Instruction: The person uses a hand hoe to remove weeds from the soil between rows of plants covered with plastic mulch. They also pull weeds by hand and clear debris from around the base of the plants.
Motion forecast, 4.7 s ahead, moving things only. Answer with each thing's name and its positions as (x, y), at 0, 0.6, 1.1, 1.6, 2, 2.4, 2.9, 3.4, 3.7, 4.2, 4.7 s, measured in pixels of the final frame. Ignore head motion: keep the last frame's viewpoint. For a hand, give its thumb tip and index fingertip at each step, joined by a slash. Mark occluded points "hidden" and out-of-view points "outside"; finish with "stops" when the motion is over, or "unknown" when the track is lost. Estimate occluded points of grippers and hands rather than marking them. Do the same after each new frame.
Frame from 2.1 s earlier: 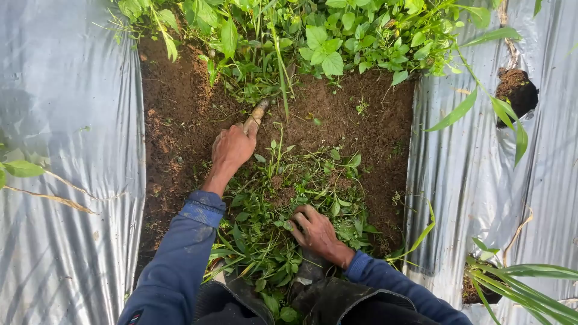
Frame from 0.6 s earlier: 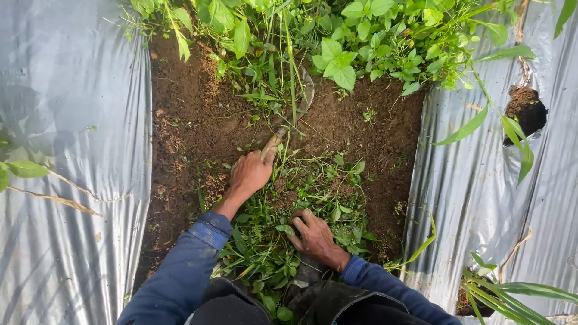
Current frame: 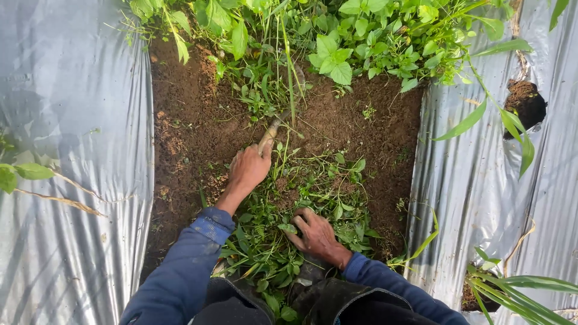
wooden-handled sickle hoe: (275, 125) (256, 109) (244, 110) (254, 194) (229, 132) (246, 148) (218, 112) (241, 148) (252, 177) (216, 144) (267, 187)
left hand: (269, 148)/(259, 153) (255, 129)/(245, 138) (249, 126)/(238, 135) (239, 214)/(240, 243) (226, 171)/(209, 163) (233, 181)/(228, 176) (208, 145)/(198, 140) (224, 187)/(214, 171) (236, 213)/(232, 208) (219, 184)/(200, 170) (250, 231)/(247, 221)
right hand: (285, 230)/(294, 225) (286, 230)/(294, 224) (287, 229)/(294, 222) (286, 228)/(294, 223) (287, 228)/(295, 221) (288, 221)/(293, 219) (256, 254)/(254, 246) (248, 267)/(253, 250) (278, 194)/(287, 200) (265, 177)/(283, 170) (308, 190)/(318, 184)

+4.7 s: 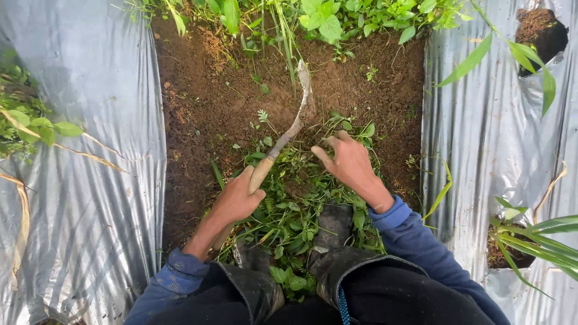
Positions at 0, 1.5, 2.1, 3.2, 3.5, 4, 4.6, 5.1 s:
wooden-handled sickle hoe: (274, 153) (268, 149) (247, 132) (99, 170) (103, 164) (94, 169) (102, 168) (87, 170)
handful of small leafy weeds: hidden (24, 121) (24, 121) (24, 121) (42, 111) (69, 102) (68, 129) (94, 86)
left hand: (261, 195)/(259, 187) (264, 197)/(258, 188) (239, 184)/(233, 163) (86, 190)/(52, 186) (86, 189)/(48, 184) (85, 193)/(41, 183) (94, 191)/(55, 182) (53, 201)/(25, 185)
right hand: (313, 152)/(325, 148) (307, 134)/(310, 120) (291, 149)/(292, 145) (69, 134)/(99, 139) (76, 108)/(74, 103) (63, 109)/(58, 100) (52, 151)/(71, 148) (86, 66)/(89, 66)

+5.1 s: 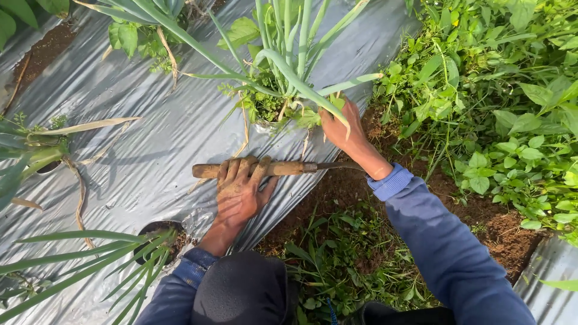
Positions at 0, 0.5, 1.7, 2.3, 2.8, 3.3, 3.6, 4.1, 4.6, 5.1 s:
handful of small leafy weeds: (312, 116) (319, 104) (323, 103) (315, 125) (313, 114) (303, 125) (295, 143) (292, 143) (292, 141) (323, 117)
right hand: (324, 107)/(324, 108) (309, 100)/(316, 96) (316, 99)/(321, 85) (303, 123)/(311, 131) (299, 112)/(312, 105) (289, 117)/(289, 109) (292, 122)/(293, 118) (300, 115)/(296, 112) (294, 123)/(295, 126) (312, 107)/(310, 112)

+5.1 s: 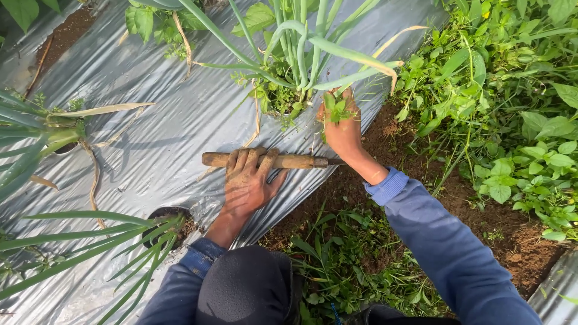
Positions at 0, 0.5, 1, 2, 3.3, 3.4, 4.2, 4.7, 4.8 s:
handful of small leafy weeds: (336, 111) (294, 119) (294, 118) (295, 118) (297, 124) (292, 120) (287, 107) (288, 112) (289, 118)
right hand: (325, 100)/(323, 104) (307, 103)/(303, 101) (318, 120)/(308, 103) (314, 123)/(308, 105) (321, 126)/(313, 107) (320, 125)/(312, 105) (309, 118)/(315, 122) (308, 123)/(309, 107) (311, 125)/(308, 109)

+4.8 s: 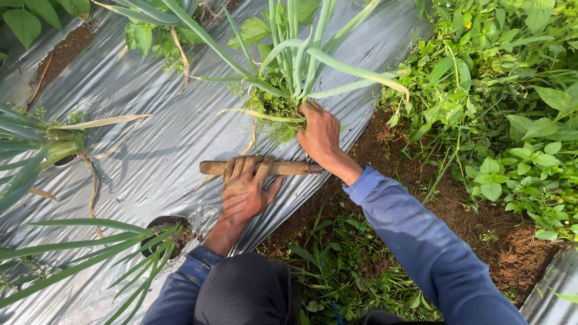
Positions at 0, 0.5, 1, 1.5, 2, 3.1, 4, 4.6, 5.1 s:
handful of small leafy weeds: (284, 125) (288, 124) (280, 133) (268, 132) (272, 132) (257, 129) (257, 131) (258, 129) (261, 133)
right hand: (306, 132)/(303, 116) (310, 128)/(303, 116) (301, 136)/(292, 107) (289, 129)/(282, 116) (296, 135)/(290, 109) (276, 112)/(271, 105) (268, 107)/(271, 102) (275, 109)/(272, 105) (276, 111)/(270, 109)

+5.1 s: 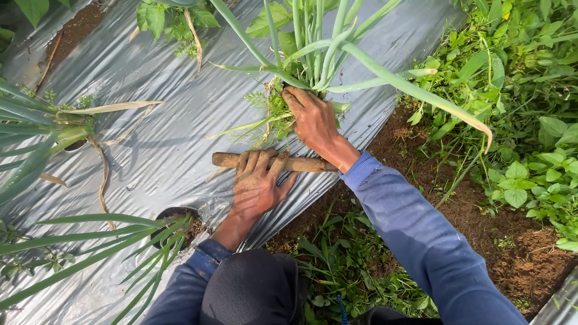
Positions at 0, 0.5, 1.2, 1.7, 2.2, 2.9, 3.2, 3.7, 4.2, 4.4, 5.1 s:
handful of small leafy weeds: (275, 125) (282, 135) (268, 120) (277, 140) (305, 138) (300, 134) (309, 142) (283, 113) (287, 119) (292, 145) (267, 121)
right hand: (292, 103)/(286, 100) (295, 124)/(291, 115) (289, 104)/(281, 94) (284, 117)/(285, 118) (323, 114)/(317, 112) (326, 134)/(316, 112) (332, 128)/(324, 121) (308, 118)/(306, 117) (314, 123)/(313, 95) (319, 148)/(311, 122) (282, 98)/(290, 108)

